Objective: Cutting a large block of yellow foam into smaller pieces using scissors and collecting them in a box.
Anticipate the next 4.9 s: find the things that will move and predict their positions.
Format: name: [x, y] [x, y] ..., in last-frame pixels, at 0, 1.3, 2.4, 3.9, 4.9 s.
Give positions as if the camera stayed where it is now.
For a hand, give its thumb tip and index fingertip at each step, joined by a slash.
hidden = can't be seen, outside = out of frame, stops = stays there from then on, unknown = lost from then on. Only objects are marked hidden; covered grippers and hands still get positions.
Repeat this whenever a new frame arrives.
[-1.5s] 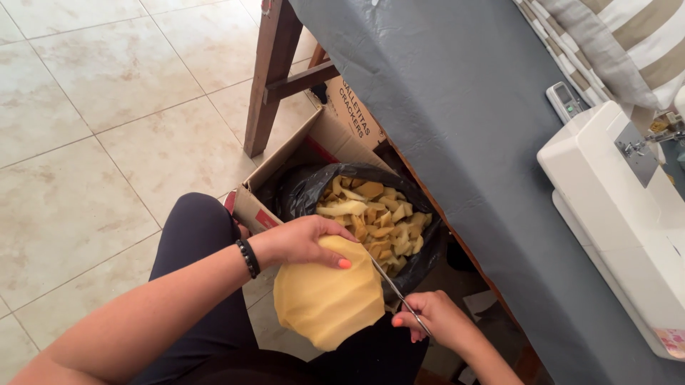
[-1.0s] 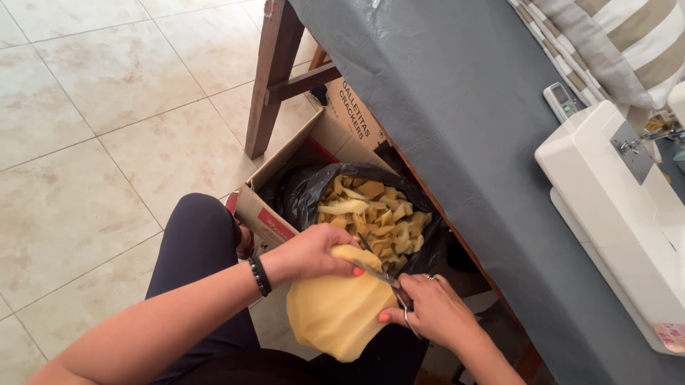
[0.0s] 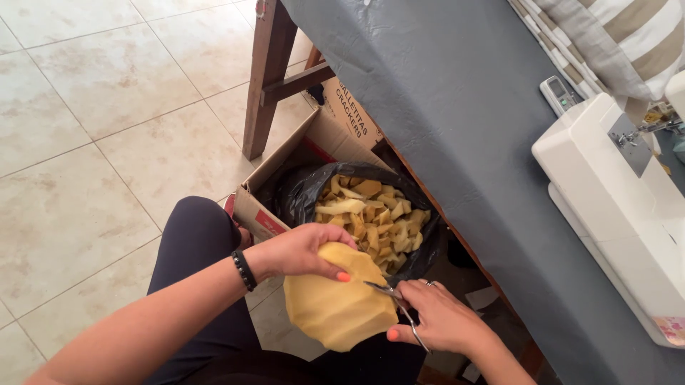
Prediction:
yellow foam block: [338, 299] [363, 256] [318, 280] [312, 290] [314, 295]
metal scissors: [397, 297] [445, 281] [376, 295] [367, 293] [362, 290]
left hand: [349, 279]/[355, 256] [332, 292]/[345, 283] [295, 269]/[299, 216] [301, 263]/[318, 225] [306, 266]/[325, 232]
right hand: [385, 337]/[411, 313] [427, 312]/[404, 281] [350, 321]/[360, 320] [340, 320]/[376, 319] [344, 314]/[380, 323]

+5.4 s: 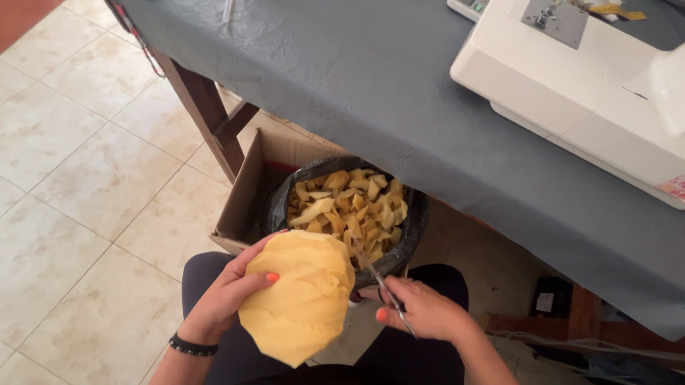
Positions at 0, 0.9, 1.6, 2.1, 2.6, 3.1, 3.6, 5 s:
yellow foam block: [299, 296] [306, 301] [307, 305] [316, 301] [309, 303] [303, 307] [315, 301] [320, 292]
metal scissors: [383, 287] [373, 277] [391, 272] [378, 268] [385, 271] [387, 270] [388, 275] [400, 285]
left hand: [275, 275]/[287, 233] [288, 277]/[299, 238] [294, 278]/[297, 255] [308, 270]/[323, 248] [308, 275]/[314, 253] [311, 279]/[319, 259] [321, 268]/[324, 259] [321, 264]/[320, 253]
right hand: [373, 314]/[394, 308] [366, 313]/[399, 297] [386, 300]/[417, 290] [376, 300]/[410, 285] [386, 297]/[414, 304] [385, 306]/[418, 286] [382, 298]/[412, 300] [384, 301]/[409, 307]

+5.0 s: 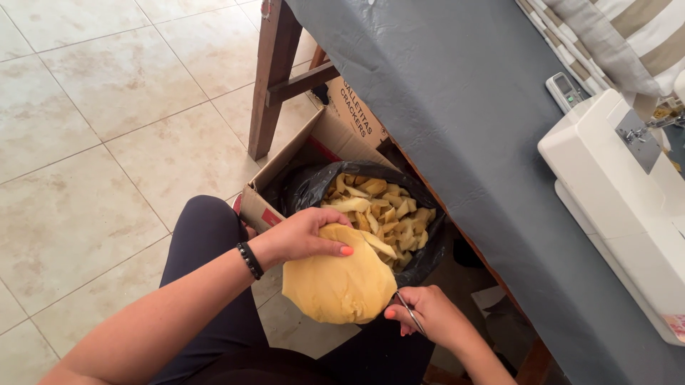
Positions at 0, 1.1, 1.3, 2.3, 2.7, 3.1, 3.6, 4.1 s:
yellow foam block: [338, 276] [318, 297] [416, 298] [471, 319] [465, 308] [466, 297] [459, 301] [456, 292]
metal scissors: [402, 301] [374, 317] [480, 361] outside outside [513, 374] [505, 373] [505, 364]
black plastic bag of foam scraps: [377, 217] [377, 217] [377, 217] [371, 225] [376, 228] [375, 226] [364, 230] [374, 225]
left hand: [352, 250]/[350, 240] [329, 283]/[342, 243] [313, 236]/[319, 239] [358, 313]/[387, 302] [326, 274]/[333, 277] [358, 253]/[376, 242] [342, 234]/[349, 238] [353, 245]/[378, 228]
right hand: [382, 309]/[403, 324] [347, 315]/[362, 312] [437, 340]/[455, 342] [487, 366]/[494, 379] [482, 355]/[494, 365] [479, 343]/[498, 351] [474, 345]/[495, 350] [471, 336]/[491, 342]

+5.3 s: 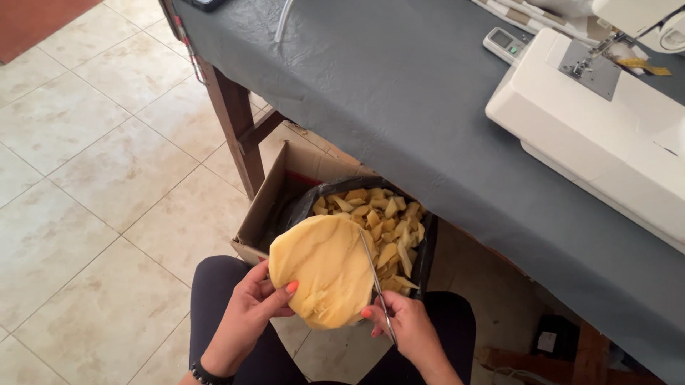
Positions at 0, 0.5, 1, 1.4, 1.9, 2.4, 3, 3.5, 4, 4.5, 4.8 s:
yellow foam block: [321, 269] [313, 271] [326, 299] [330, 292] [325, 290] [322, 283] [327, 278] [322, 276] [331, 284] [322, 289] [328, 304]
metal scissors: [377, 283] [375, 288] [383, 296] [381, 282] [380, 294] [384, 286] [376, 298] [381, 290] [381, 297] [387, 290] [386, 300]
left hand: [295, 285]/[296, 259] [280, 278]/[287, 259] [295, 299]/[302, 272] [301, 292]/[311, 278] [293, 290]/[303, 277] [290, 282]/[300, 269] [301, 285]/[308, 268] [290, 282]/[298, 265] [304, 296]/[310, 276] [289, 285]/[302, 271] [298, 291]/[310, 275]
right hand: [362, 308]/[378, 320] [370, 307]/[377, 335] [366, 321]/[393, 319] [368, 307]/[387, 328] [374, 316]/[373, 326] [382, 310]/[390, 334] [366, 312]/[374, 337] [376, 314]/[379, 328] [366, 315]/[388, 334] [383, 310]/[385, 329] [371, 329]/[397, 324]

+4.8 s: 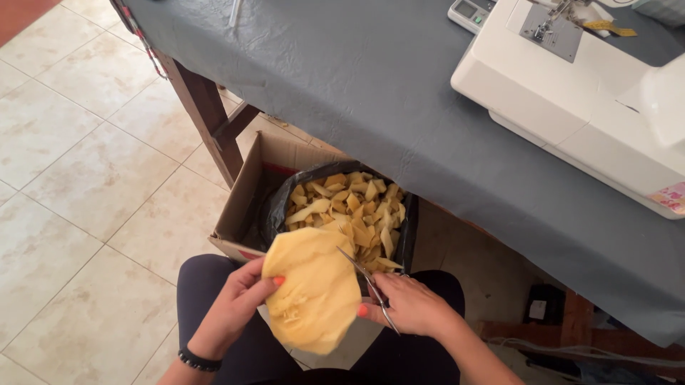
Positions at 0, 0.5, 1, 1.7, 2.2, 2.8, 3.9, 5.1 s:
yellow foam block: [311, 289] [315, 280] [305, 281] [294, 270] [308, 280] [294, 267] [298, 267] [291, 292]
metal scissors: [369, 280] [368, 269] [360, 289] [367, 268] [362, 274] [372, 267] [353, 283] [369, 277]
left hand: [281, 279]/[292, 262] [284, 270]/[299, 251] [274, 265]/[290, 241] [271, 256]/[269, 220] [292, 271]/[289, 231] [274, 253]/[276, 221] [283, 246]/[284, 226] [265, 295]/[268, 259]
right hand: [356, 310]/[383, 303] [358, 294]/[377, 311] [349, 309]/[358, 308] [359, 288]/[367, 307] [344, 299]/[376, 303] [368, 288]/[377, 309] [341, 293]/[361, 325] [346, 308]/[365, 291]

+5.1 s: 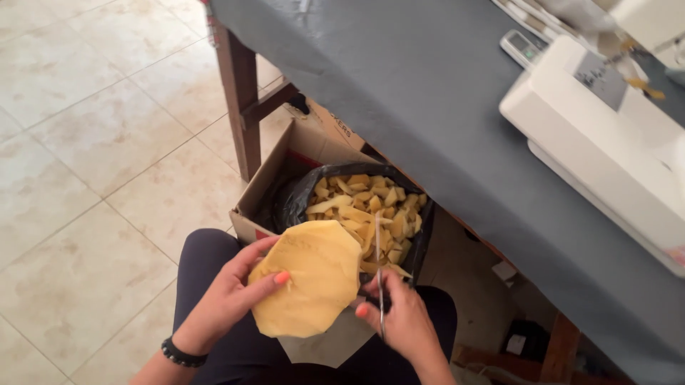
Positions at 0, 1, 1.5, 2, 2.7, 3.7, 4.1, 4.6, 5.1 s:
yellow foam block: [307, 278] [308, 258] [321, 265] [305, 269] [318, 265] [320, 255] [288, 246] [324, 278] [415, 306]
metal scissors: [380, 278] [386, 275] [383, 280] [381, 273] [383, 270] [378, 278] [371, 263] [377, 277] [475, 321]
left hand: [283, 275]/[288, 242] [294, 247]/[302, 223] [311, 245]/[323, 231] [299, 244]/[307, 233] [318, 247]/[330, 229] [312, 237]/[325, 223] [274, 227]/[284, 214] [310, 284]/[311, 254] [374, 281]/[386, 272]
right hand: [356, 304]/[372, 292] [372, 296]/[384, 298] [367, 294]/[383, 315] [370, 296]/[388, 318] [368, 293]/[386, 300] [367, 288]/[376, 313] [371, 286]/[381, 313] [363, 300]/[357, 294] [436, 334]/[444, 318]

